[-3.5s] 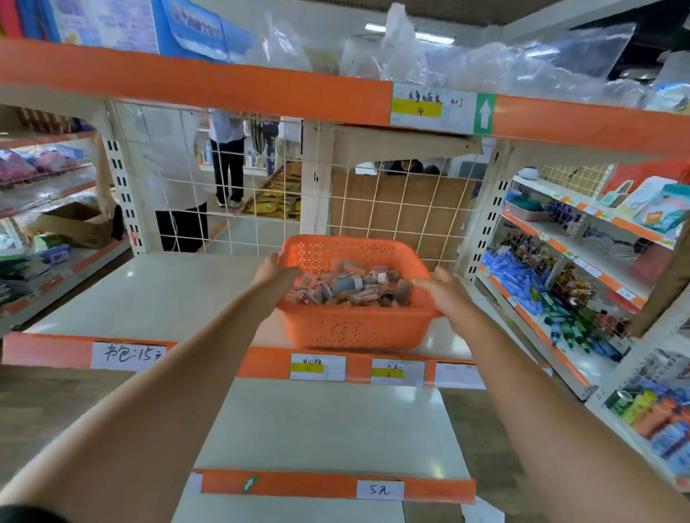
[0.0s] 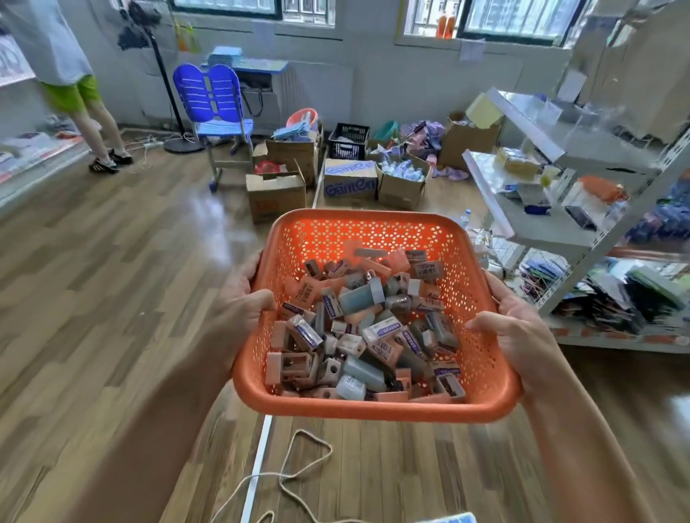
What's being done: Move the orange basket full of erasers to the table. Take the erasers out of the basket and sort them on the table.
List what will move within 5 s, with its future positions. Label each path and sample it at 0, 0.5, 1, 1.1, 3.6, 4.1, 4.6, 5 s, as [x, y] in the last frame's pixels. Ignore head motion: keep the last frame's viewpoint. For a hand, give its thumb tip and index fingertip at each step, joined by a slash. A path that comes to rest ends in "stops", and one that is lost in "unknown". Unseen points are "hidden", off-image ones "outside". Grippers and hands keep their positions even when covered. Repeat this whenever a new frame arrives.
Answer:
orange plastic basket: [374, 318] [377, 206] [369, 124] [369, 119] [591, 106] [606, 118] stops
left hand: [282, 313]/[286, 258] [318, 195]/[320, 163] [328, 126]/[333, 102] [330, 120]/[335, 98] [583, 102]/[605, 91] [595, 113]/[613, 106] [591, 110]/[611, 107] [599, 103]/[610, 99]

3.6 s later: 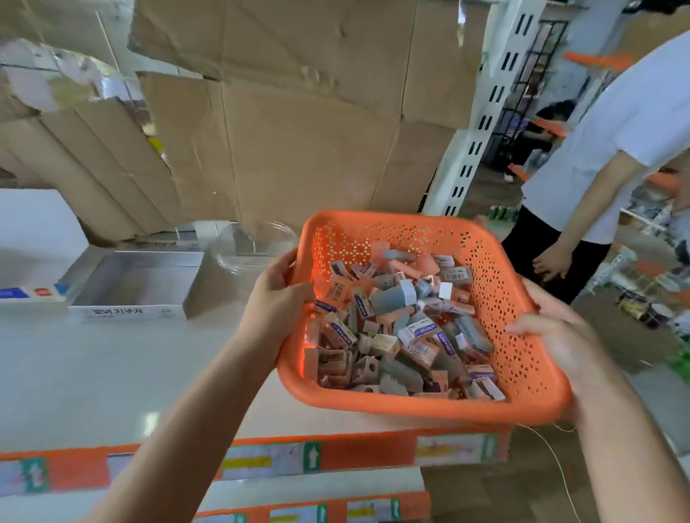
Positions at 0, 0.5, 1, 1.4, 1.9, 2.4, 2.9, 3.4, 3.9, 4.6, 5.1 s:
orange plastic basket: [415, 319] [408, 310] [392, 309] stops
bunch of teal erasers: hidden hidden hidden hidden hidden hidden [396, 310] [362, 260] [242, 261] [235, 323] [228, 319]
bunch of white and purple erasers: [417, 331] [417, 331] [417, 331] [417, 331] [417, 331] [430, 321] [435, 321] [430, 276] [353, 268] [297, 272] [288, 271]
left hand: [313, 301]/[323, 252] [320, 284]/[335, 254] [299, 282]/[307, 249] [312, 269]/[309, 245] [390, 321]/[404, 287] [386, 310]/[415, 296] [399, 314]/[413, 304] [362, 260]/[369, 249] [236, 258]/[246, 241] [229, 311]/[240, 303] [219, 303]/[231, 299]

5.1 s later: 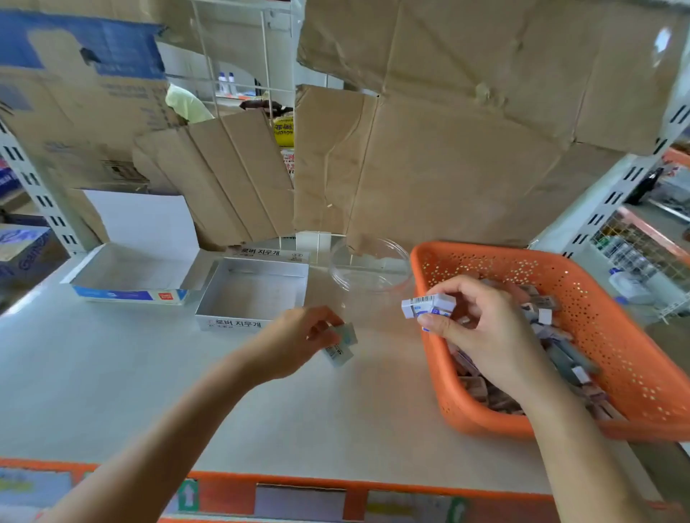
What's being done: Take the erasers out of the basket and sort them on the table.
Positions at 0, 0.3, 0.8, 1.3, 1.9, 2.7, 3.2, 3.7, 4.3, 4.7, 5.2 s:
bunch of teal erasers: [341, 343] [270, 328] [233, 360] [223, 349] stops
bunch of white and purple erasers: [428, 306] [349, 300] [238, 298] [175, 309] [40, 318] hidden hidden hidden hidden hidden hidden
teal eraser: hidden hidden hidden hidden hidden hidden hidden hidden [485, 284] [484, 281] [545, 283]
pink eraser with barcode: hidden hidden hidden hidden hidden hidden hidden hidden hidden [478, 281] [535, 289]
left hand: [336, 328]/[345, 322] [260, 313]/[272, 307] [232, 339]/[243, 329] [142, 303]/[152, 283] [49, 280]/[61, 250] [135, 258]/[153, 228] [360, 254]/[367, 233] [489, 278]/[491, 257] [483, 277]/[485, 261] [479, 274]/[482, 261] [503, 335]/[493, 302]
right hand: [416, 317]/[426, 303] [349, 313]/[358, 295] [258, 313]/[275, 295] [209, 325]/[215, 310] [63, 318]/[93, 316] [193, 277]/[209, 263] [477, 282]/[473, 257] [554, 298]/[539, 269] [482, 291]/[483, 278] [481, 290]/[478, 278] [527, 286]/[524, 286]

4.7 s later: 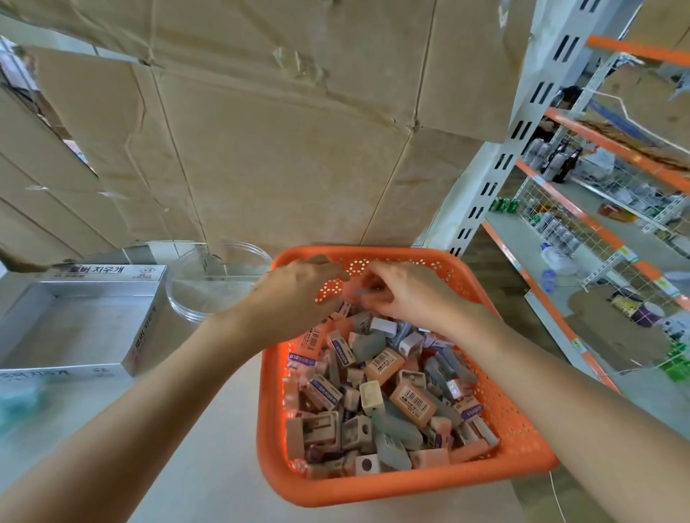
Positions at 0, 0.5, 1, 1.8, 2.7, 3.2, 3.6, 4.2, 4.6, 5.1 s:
teal eraser: [369, 287] [420, 289] [423, 306] [425, 301] [127, 337] hidden hidden hidden hidden hidden
pink eraser with barcode: [356, 289] [403, 299] [412, 317] [418, 314] [122, 368] [85, 417] [79, 406] stops
teal eraser: [369, 346] [369, 346] [377, 344] [374, 334] [25, 356] [22, 391] stops
left hand: [347, 285]/[357, 266] [377, 352]/[374, 312] [383, 347]/[372, 317] [362, 326]/[370, 316] [9, 372]/[37, 340] outside/[3, 383] outside [192, 314]/[219, 295] [344, 318]/[356, 300] [336, 307]/[353, 295]
right hand: [364, 297]/[363, 282] [401, 294]/[401, 294] [404, 313]/[407, 309] [409, 310]/[408, 300] [95, 366]/[115, 338] [69, 410]/[71, 396] [61, 396]/[92, 392] [303, 310]/[300, 287] [394, 325]/[378, 290] [357, 357]/[321, 322]

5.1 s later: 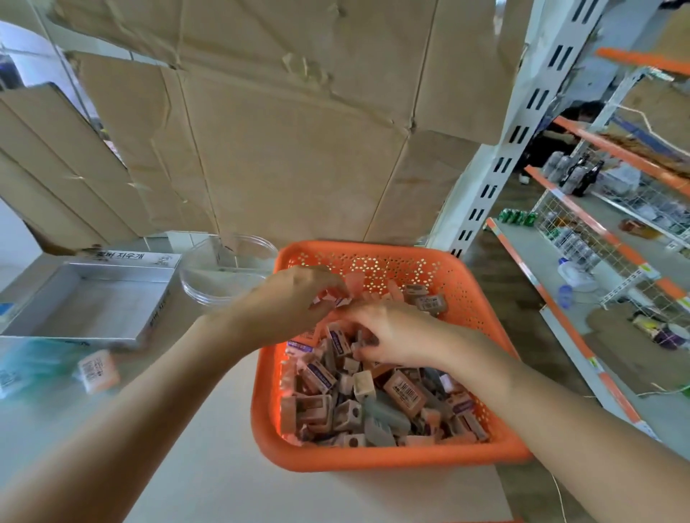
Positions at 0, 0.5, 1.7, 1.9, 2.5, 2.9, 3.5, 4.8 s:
pair of white and purple erasers: hidden hidden [378, 353] [370, 347] [392, 337] [395, 334] [370, 298] outside
white and purple eraser: [301, 348] [301, 348] [301, 348] [301, 348] hidden hidden [265, 297] outside
left hand: [334, 296]/[352, 287] [332, 294]/[345, 289] [326, 293]/[340, 282] [328, 315]/[340, 302] [324, 380]/[334, 341] [324, 371]/[341, 345] [271, 315]/[269, 295] outside
right hand: [354, 348]/[321, 312] [358, 350]/[325, 325] [364, 362]/[337, 340] [372, 348]/[359, 332] [389, 342]/[385, 324] [392, 343]/[388, 322] [365, 299]/[362, 279] outside

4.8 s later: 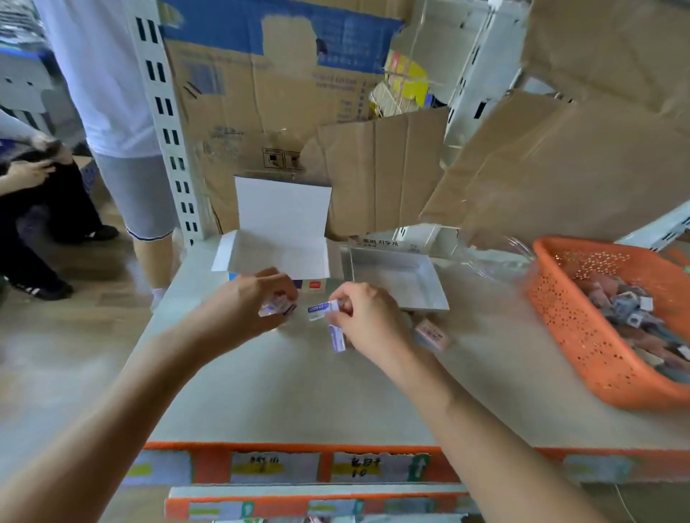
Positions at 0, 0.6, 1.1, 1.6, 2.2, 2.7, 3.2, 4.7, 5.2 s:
pair of white and purple erasers: [328, 317] [312, 305] [320, 322] stops
white and purple eraser: [277, 307] [273, 302] hidden hidden hidden hidden hidden hidden [486, 315]
bunch of pink erasers: hidden hidden hidden hidden [614, 284] [586, 287] [611, 291] [660, 286] [658, 272]
white and purple eraser: hidden hidden hidden hidden hidden [575, 288] [575, 288] [587, 281] [572, 258]
left hand: [289, 317]/[297, 301] [290, 318]/[289, 296] [398, 263]/[394, 252] [580, 270]/[572, 258] [604, 281]/[598, 266] [581, 275]/[577, 260] [579, 279]/[578, 265] [587, 287]/[590, 279] [578, 264]/[589, 251]
right hand: [327, 308]/[328, 301] [308, 300]/[321, 281] [454, 280]/[451, 266] [659, 288]/[648, 272] [623, 280]/[597, 265] [603, 282]/[564, 278] [612, 295]/[620, 289] [665, 291]/[661, 279] [656, 278]/[645, 259]

